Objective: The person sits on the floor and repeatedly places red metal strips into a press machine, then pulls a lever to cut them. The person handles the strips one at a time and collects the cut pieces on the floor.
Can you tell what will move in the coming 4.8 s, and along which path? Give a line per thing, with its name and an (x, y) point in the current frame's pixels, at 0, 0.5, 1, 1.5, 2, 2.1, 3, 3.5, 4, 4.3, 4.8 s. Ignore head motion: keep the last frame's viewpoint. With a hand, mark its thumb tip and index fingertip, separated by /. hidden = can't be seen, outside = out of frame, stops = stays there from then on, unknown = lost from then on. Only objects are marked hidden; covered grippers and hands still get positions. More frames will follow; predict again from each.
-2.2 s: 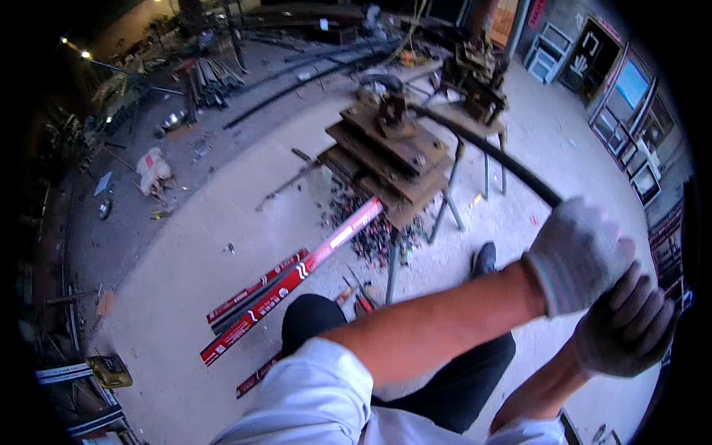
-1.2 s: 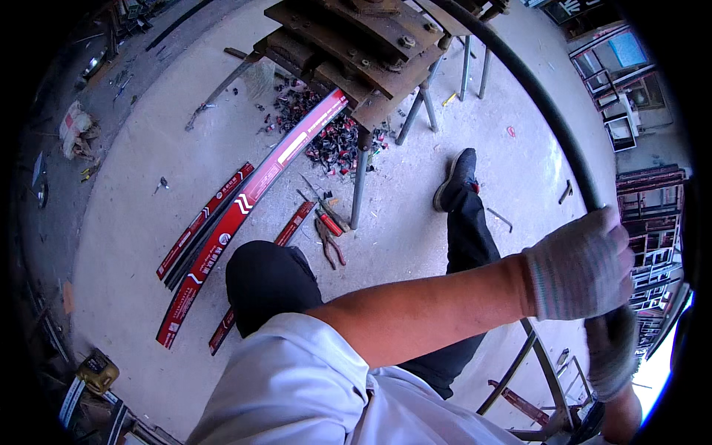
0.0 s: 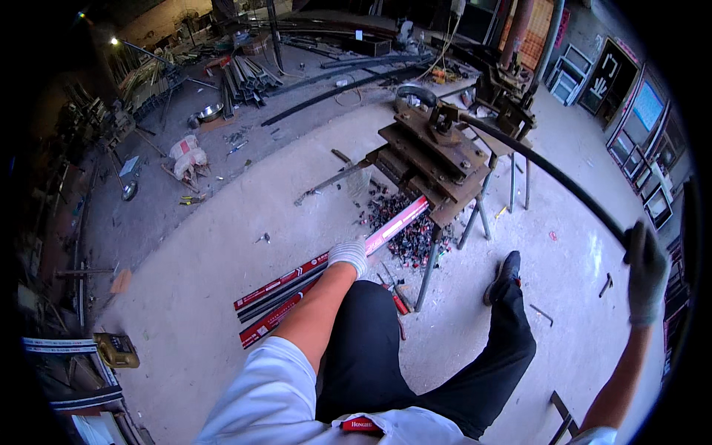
long black press lever: (556, 176) (480, 85) hidden hidden hidden hidden hidden hidden hidden hidden hidden
long red and black metal strip: (337, 265) (351, 257) (325, 281) (330, 323) (333, 312) stops
short red and black metal strip: (281, 280) (281, 280) (281, 280) (281, 280) (281, 280) (291, 280) (283, 275) (285, 275) (311, 275) (332, 281) (341, 263)
left hand: (373, 259)/(357, 241) (369, 255)/(356, 240) (342, 287)/(326, 277) (329, 328)/(318, 326) (293, 282)/(287, 268) (288, 285)/(282, 270) (282, 277)/(273, 273) (285, 280)/(279, 272) (310, 281)/(303, 272) (324, 290)/(319, 286) (330, 287)/(326, 289)
right hand: (634, 231)/(629, 235) (594, 164)/(606, 142) (452, 330)/(452, 325) (398, 330)/(397, 329) (402, 331)/(402, 330) (400, 332)/(400, 331) (399, 331)/(400, 330) (399, 325)/(400, 325) (383, 288)/(385, 288) (366, 253)/(370, 253) (366, 224)/(364, 234)

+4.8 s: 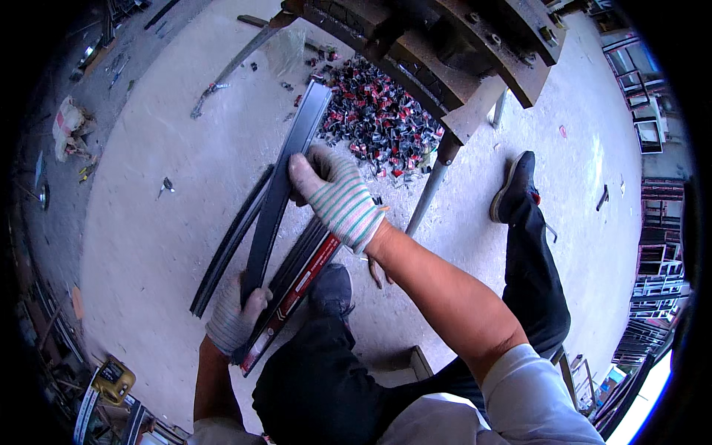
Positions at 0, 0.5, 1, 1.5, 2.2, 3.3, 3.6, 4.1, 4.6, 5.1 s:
short red and black metal strip: (273, 208) (252, 196) (255, 195) (250, 163) (238, 158) (232, 135) (216, 143) (202, 139) (188, 130) (184, 135)
left hand: (261, 291)/(258, 281) (239, 284)/(263, 284) (239, 293)/(267, 294) (236, 255)/(220, 233) (229, 242)/(206, 216) (194, 215)/(180, 185) (194, 216)/(179, 184) (181, 213)/(166, 184) (163, 196)/(149, 168) (143, 241)/(133, 236)
right hand: (290, 161)/(294, 173) (263, 118)/(280, 132) (256, 118)/(278, 125) (266, 71)/(280, 82) (275, 47)/(270, 57) (279, 35)/(270, 42) (278, 35)/(262, 50) (272, 35)/(262, 52) (266, 25)/(250, 40) (269, 26)/(245, 41)

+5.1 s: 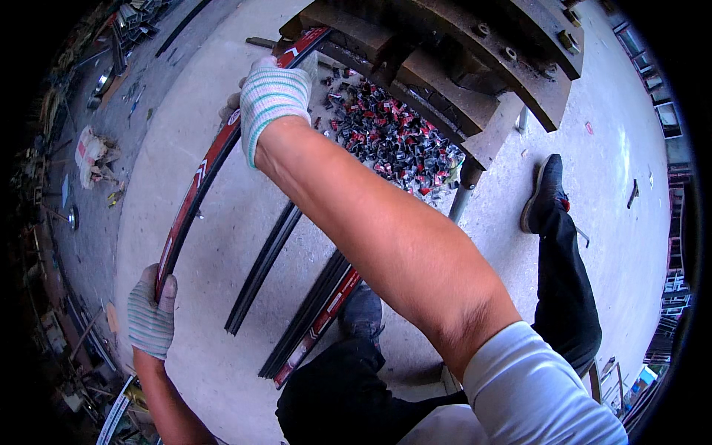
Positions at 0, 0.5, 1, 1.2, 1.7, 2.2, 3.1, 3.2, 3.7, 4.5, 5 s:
short red and black metal strip: (201, 177) (203, 174) (207, 176) (199, 171) (194, 160) (199, 166) (186, 160) (185, 160) (186, 159) (188, 163) (194, 168)
left hand: (172, 278)/(163, 271) (172, 268)/(165, 268) (179, 276)/(170, 276) (169, 263)/(160, 258) (165, 245)/(155, 236) (169, 254)/(158, 243) (148, 250)/(137, 240) (146, 251)/(136, 244) (152, 252)/(141, 245) (152, 256)/(144, 254) (164, 264)/(157, 267)
right hand: (270, 57)/(249, 75) (270, 54)/(253, 71) (266, 57)/(260, 65) (265, 55)/(260, 65) (256, 51)/(245, 65) (263, 55)/(253, 71) (265, 52)/(244, 70) (268, 51)/(243, 71) (260, 49)/(240, 66) (259, 53)/(245, 68) (261, 56)/(246, 69)

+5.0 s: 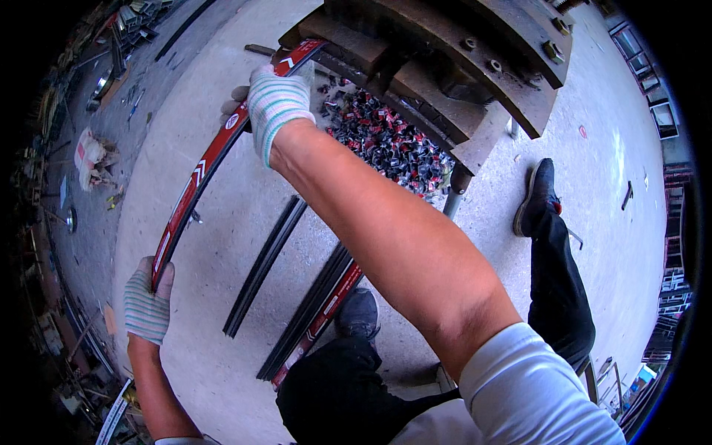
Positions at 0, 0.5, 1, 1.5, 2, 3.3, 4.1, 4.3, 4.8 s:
short red and black metal strip: (199, 174) (205, 177) (211, 180) (212, 181) (224, 192) (250, 215) (239, 210) (232, 206) (220, 200)
left hand: (169, 265)/(162, 269) (175, 276)/(166, 279) (180, 287)/(170, 286) (184, 287)/(172, 282) (201, 303)/(187, 299) (242, 324)/(229, 320) (224, 323)/(212, 321) (212, 316)/(201, 314) (199, 301)/(187, 295)
right hand: (264, 66)/(250, 78) (265, 67)/(254, 77) (267, 67)/(260, 80) (265, 67)/(259, 77) (269, 74)/(258, 87) (273, 83)/(265, 98) (274, 75)/(262, 94) (273, 71)/(261, 90) (278, 58)/(270, 73)

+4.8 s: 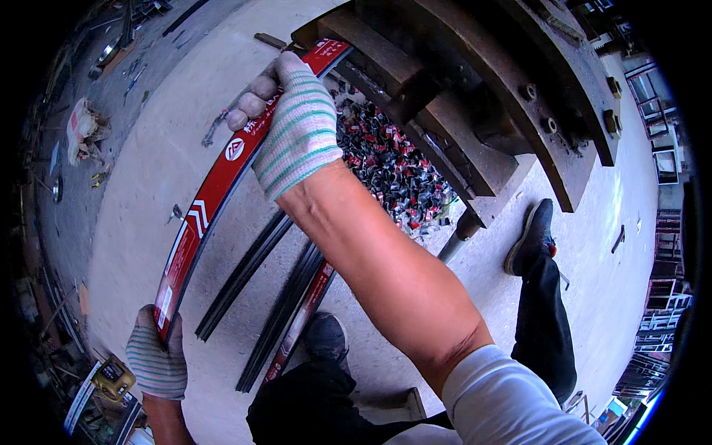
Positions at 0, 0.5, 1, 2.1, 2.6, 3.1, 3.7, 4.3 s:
short red and black metal strip: (198, 217) (192, 208) (186, 199) (180, 188) (180, 188) (178, 186) (167, 180) (168, 188)
left hand: (170, 317)/(158, 309) (165, 307)/(153, 300) (153, 293)/(142, 285) (145, 280)/(134, 272) (145, 274)/(130, 259) (142, 277)/(129, 265) (126, 279)/(110, 267) (127, 289)/(117, 288)
right hand: (287, 55)/(273, 72) (289, 59)/(272, 73) (291, 51)/(271, 67) (288, 48)/(268, 66) (283, 50)/(268, 69) (286, 47)/(266, 65) (287, 41)/(268, 57) (289, 46)/(272, 63)

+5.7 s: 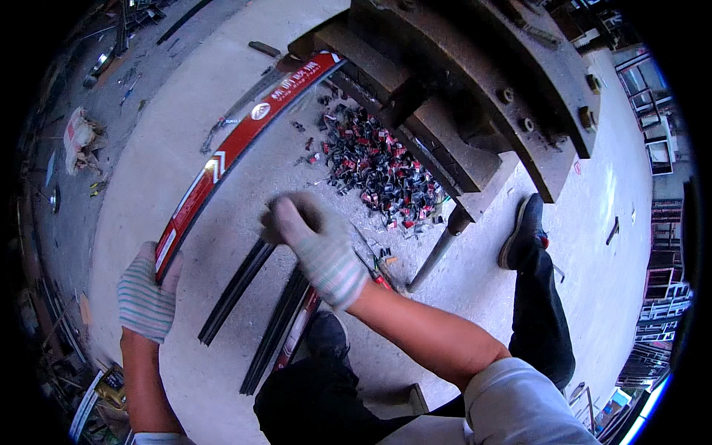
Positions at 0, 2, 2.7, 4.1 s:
short red and black metal strip: (217, 166) (192, 174) hidden (89, 371)
left hand: (175, 258)/(161, 253) (171, 225)/(154, 221) unknown

